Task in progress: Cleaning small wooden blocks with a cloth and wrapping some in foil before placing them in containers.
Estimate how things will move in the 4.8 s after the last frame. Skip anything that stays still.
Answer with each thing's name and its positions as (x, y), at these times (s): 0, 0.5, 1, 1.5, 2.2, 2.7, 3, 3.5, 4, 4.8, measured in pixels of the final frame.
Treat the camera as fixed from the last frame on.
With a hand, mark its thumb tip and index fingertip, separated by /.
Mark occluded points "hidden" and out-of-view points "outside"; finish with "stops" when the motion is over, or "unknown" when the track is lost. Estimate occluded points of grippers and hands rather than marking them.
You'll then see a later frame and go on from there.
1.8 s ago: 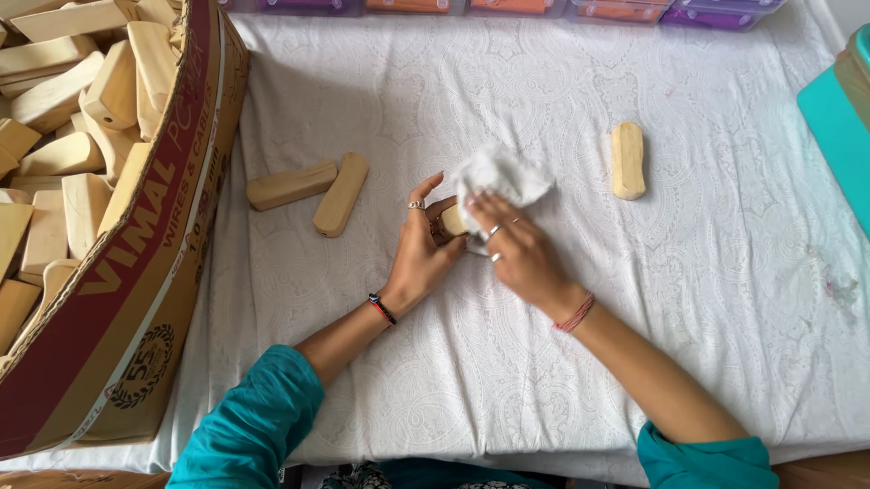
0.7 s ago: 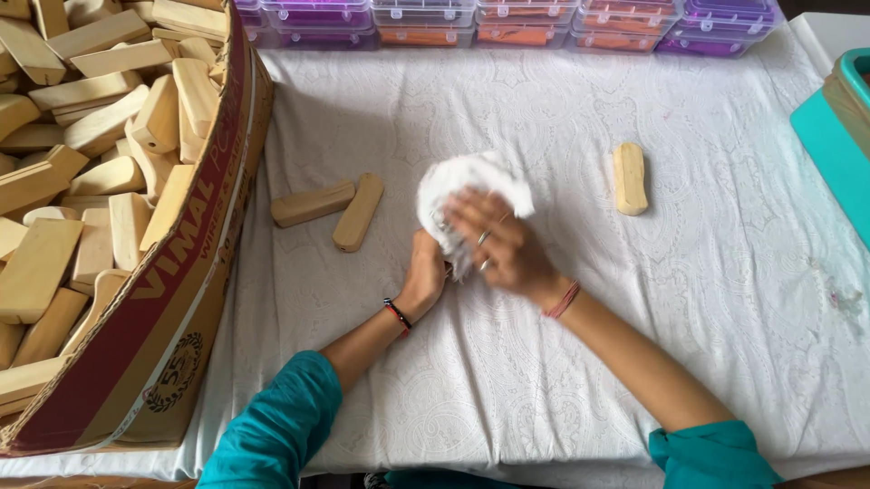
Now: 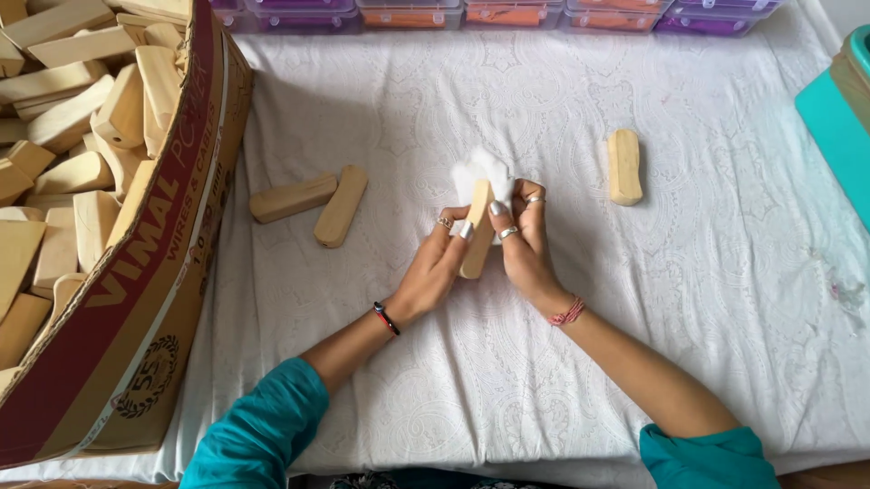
white cleaning cloth: (485, 187) (458, 204) (496, 244) (486, 171) (481, 177) (490, 202) (497, 188) (464, 190) (484, 184) (508, 182)
pale wooden block: (477, 230) (453, 208) (481, 217) (478, 221) (460, 222) (489, 243) (507, 235) (456, 229) (483, 237) (504, 224)
left hand: (460, 226)/(475, 208) (433, 212)/(442, 185) (443, 212)/(448, 211) (463, 233)/(475, 219) (429, 216)/(461, 226) (464, 241)/(489, 234) (479, 249)/(495, 233) (441, 225)/(462, 217) (456, 232)/(481, 220) (501, 272)/(465, 218)
right hand: (502, 205)/(506, 192) (438, 274)/(457, 217) (514, 209)/(505, 203) (491, 216)/(485, 189) (479, 236)/(472, 201) (526, 195)/(506, 194) (544, 190)/(524, 181) (457, 232)/(467, 182) (505, 213)/(513, 177) (544, 185)/(508, 175)

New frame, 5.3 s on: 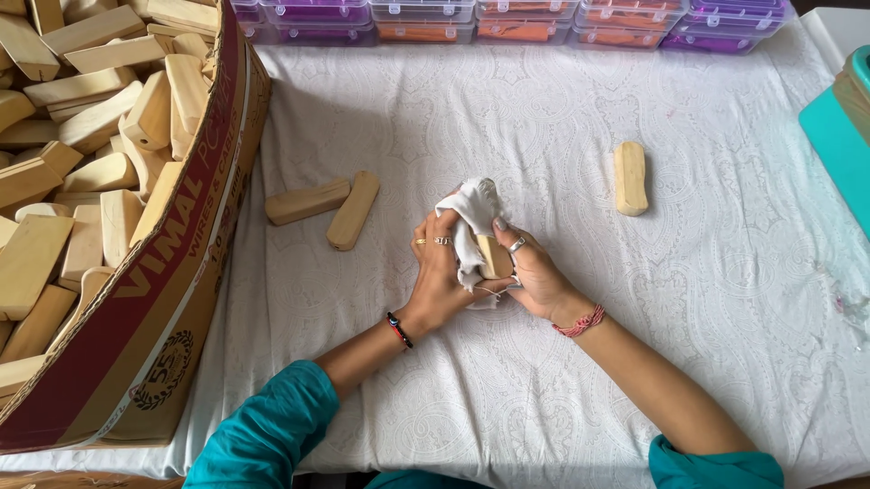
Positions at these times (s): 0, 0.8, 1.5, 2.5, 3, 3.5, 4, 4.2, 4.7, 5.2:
white cleaning cloth: (473, 224) (549, 164) (721, 168) (477, 224) (547, 209) (498, 199) (529, 197) (479, 218) (492, 196) (481, 216)
pale wooden block: (489, 247) (564, 153) (653, 173) stops
pale wooden block: (353, 209) (353, 209) (354, 203) (475, 249) (491, 249) (477, 232) (483, 231) (472, 237) (470, 230) (474, 228)
left hand: (515, 291)/(466, 205) (466, 230)/(463, 221) (369, 224)/(333, 191) (452, 225)/(482, 253) (487, 256)/(484, 238) (467, 257)/(453, 211) (470, 257)/(466, 218) (469, 255)/(468, 220) (466, 248)/(459, 220) (462, 248)/(467, 224)
right hand: (505, 221)/(473, 229) (574, 177)/(577, 145) (762, 160)/(761, 126) (488, 241)/(484, 217) (567, 188)/(571, 187) (505, 233)/(489, 216) (538, 211)/(533, 191) (477, 248)/(470, 231) (488, 239)/(477, 228) (490, 247)/(459, 225)

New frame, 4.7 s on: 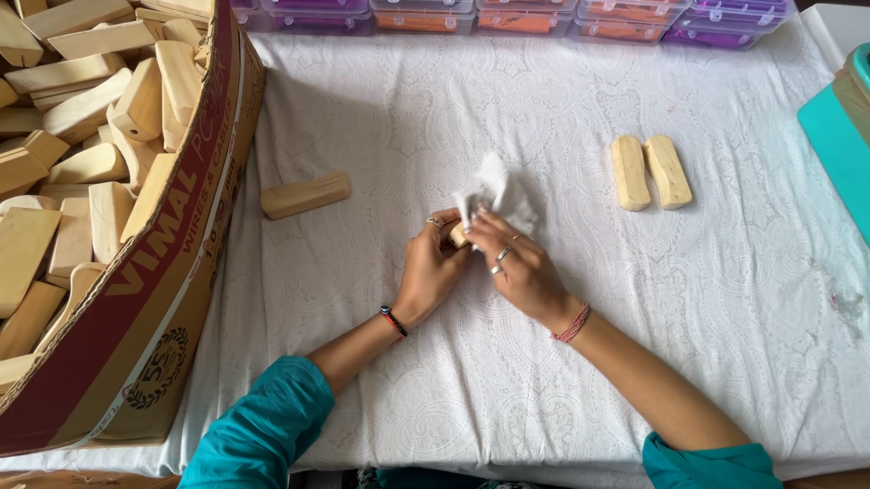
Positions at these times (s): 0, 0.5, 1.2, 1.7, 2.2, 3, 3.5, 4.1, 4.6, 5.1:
white cleaning cloth: (495, 193) (484, 214) (515, 195) (531, 205) (511, 193) (502, 198) (512, 200) (501, 200) (493, 211) (471, 221)
left hand: (468, 246)/(460, 217) (463, 246)/(469, 222) (468, 253)/(460, 212) (468, 251)/(467, 213) (469, 253)/(446, 195) outside/(639, 474) (602, 476)/(626, 469) (463, 244)/(462, 212) (465, 239)/(463, 218) (464, 245)/(447, 194)
right hand: (490, 237)/(479, 226) (492, 245)/(461, 223) (511, 230)/(497, 216) (541, 206)/(533, 187) (520, 221)/(503, 199) (514, 235)/(492, 206) (516, 235)/(496, 204) (509, 237)/(488, 207) (505, 239)/(486, 213) (472, 262)/(451, 231)

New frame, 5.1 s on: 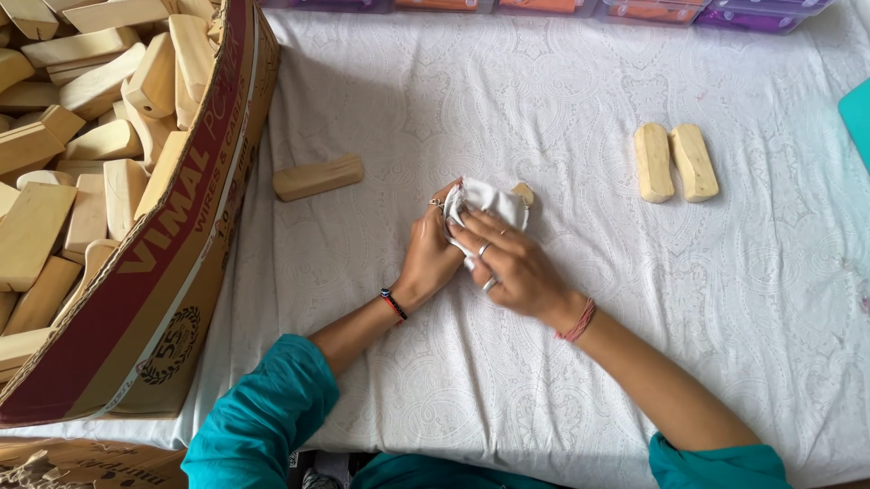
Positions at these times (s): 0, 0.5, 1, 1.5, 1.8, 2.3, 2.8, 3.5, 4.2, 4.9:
white cleaning cloth: (483, 212) (499, 195) (520, 183) (519, 198) (511, 205) (461, 240) (502, 200) (467, 223) (494, 221) (504, 221)
pale wooden block: (495, 211) (481, 215) (490, 211) (490, 218) (491, 218) (473, 209) (490, 248) (490, 216) (483, 212) (474, 207)
left hand: (475, 236)/(460, 183) (475, 233)/(470, 205) (477, 238)/(466, 188) (471, 238)/(466, 180) (477, 235)/(473, 194) (453, 215)/(486, 204) (477, 229)/(503, 218) (463, 226)/(494, 226) (456, 211)/(500, 224) (445, 194)/(479, 188)
right hand: (482, 254)/(462, 221) (502, 236)/(476, 210) (514, 220)/(497, 192) (521, 223)/(511, 196) (507, 230)/(503, 199) (473, 256)/(456, 214) (490, 226)/(499, 170) (462, 275)/(443, 221) (468, 265)/(479, 204) (503, 233)/(500, 222)

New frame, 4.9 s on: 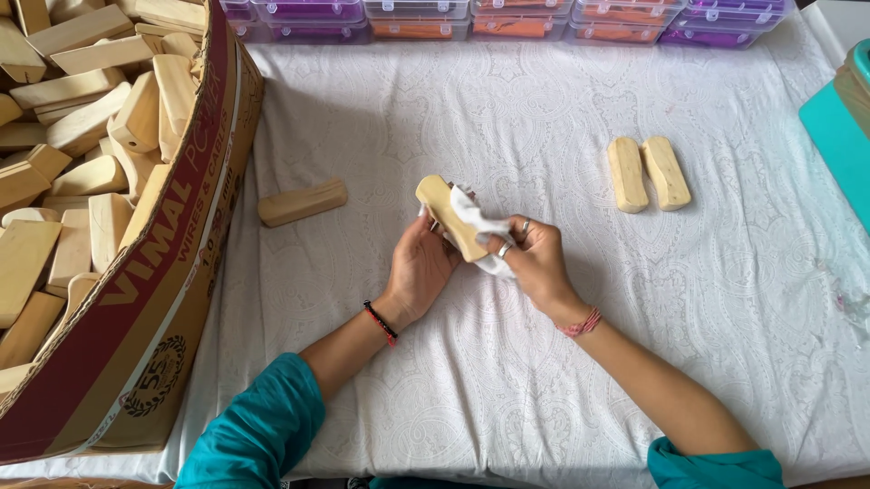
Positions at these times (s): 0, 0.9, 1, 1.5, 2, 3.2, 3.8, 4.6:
white cleaning cloth: (484, 231) (446, 224) (455, 233) (636, 139) (620, 147) (472, 208) (490, 209) (434, 178)
pale wooden block: (453, 219) (442, 232) (440, 233) (640, 129) (634, 173) stops
pale wooden block: (303, 202) (303, 202) (303, 202) (303, 202) (431, 206) hidden (453, 224) (477, 220)
left hand: (426, 207)/(460, 200) (436, 220)/(466, 220) (418, 213)/(458, 217) (362, 218)/(355, 184) (440, 223)/(423, 185) (457, 249)/(433, 182) (451, 232)/(434, 187) (454, 203)/(471, 182)
right hand: (483, 243)/(481, 232) (474, 253)/(468, 215) (445, 291)/(447, 248) (632, 171)/(632, 153) (632, 163)/(636, 148) (458, 258)/(450, 231) (499, 233)/(490, 207) (479, 213)/(468, 165)

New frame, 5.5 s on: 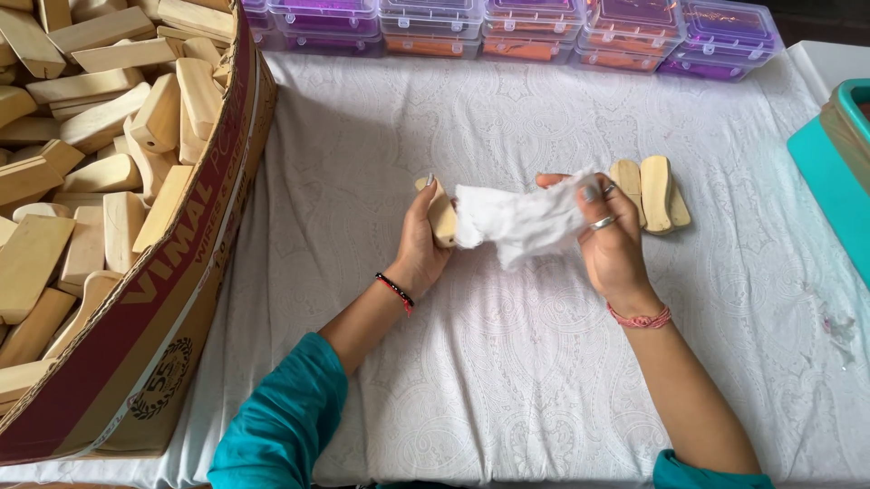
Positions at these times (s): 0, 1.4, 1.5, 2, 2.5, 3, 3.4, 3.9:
white cleaning cloth: (523, 217) (449, 213) (470, 193) (521, 187) (501, 210) (480, 196) (488, 204) (477, 218)
pale wooden block: (438, 212) (466, 197) (479, 242) (507, 248) (498, 266) (479, 247) (498, 263) hidden
left hand: (438, 186)/(457, 196) (451, 205)/(487, 194) (456, 208)/(492, 199) (490, 226)/(497, 203) (479, 231)/(497, 229) (471, 223)/(485, 222) (486, 231)/(487, 213) (473, 222)/(478, 210)
right hand: (578, 193)/(565, 192) (475, 286)/(469, 219) (481, 267)/(473, 204) (517, 246)/(528, 187) (513, 243)/(528, 185) (488, 259)/(495, 208) (499, 249)/(501, 197) (476, 278)/(499, 210)

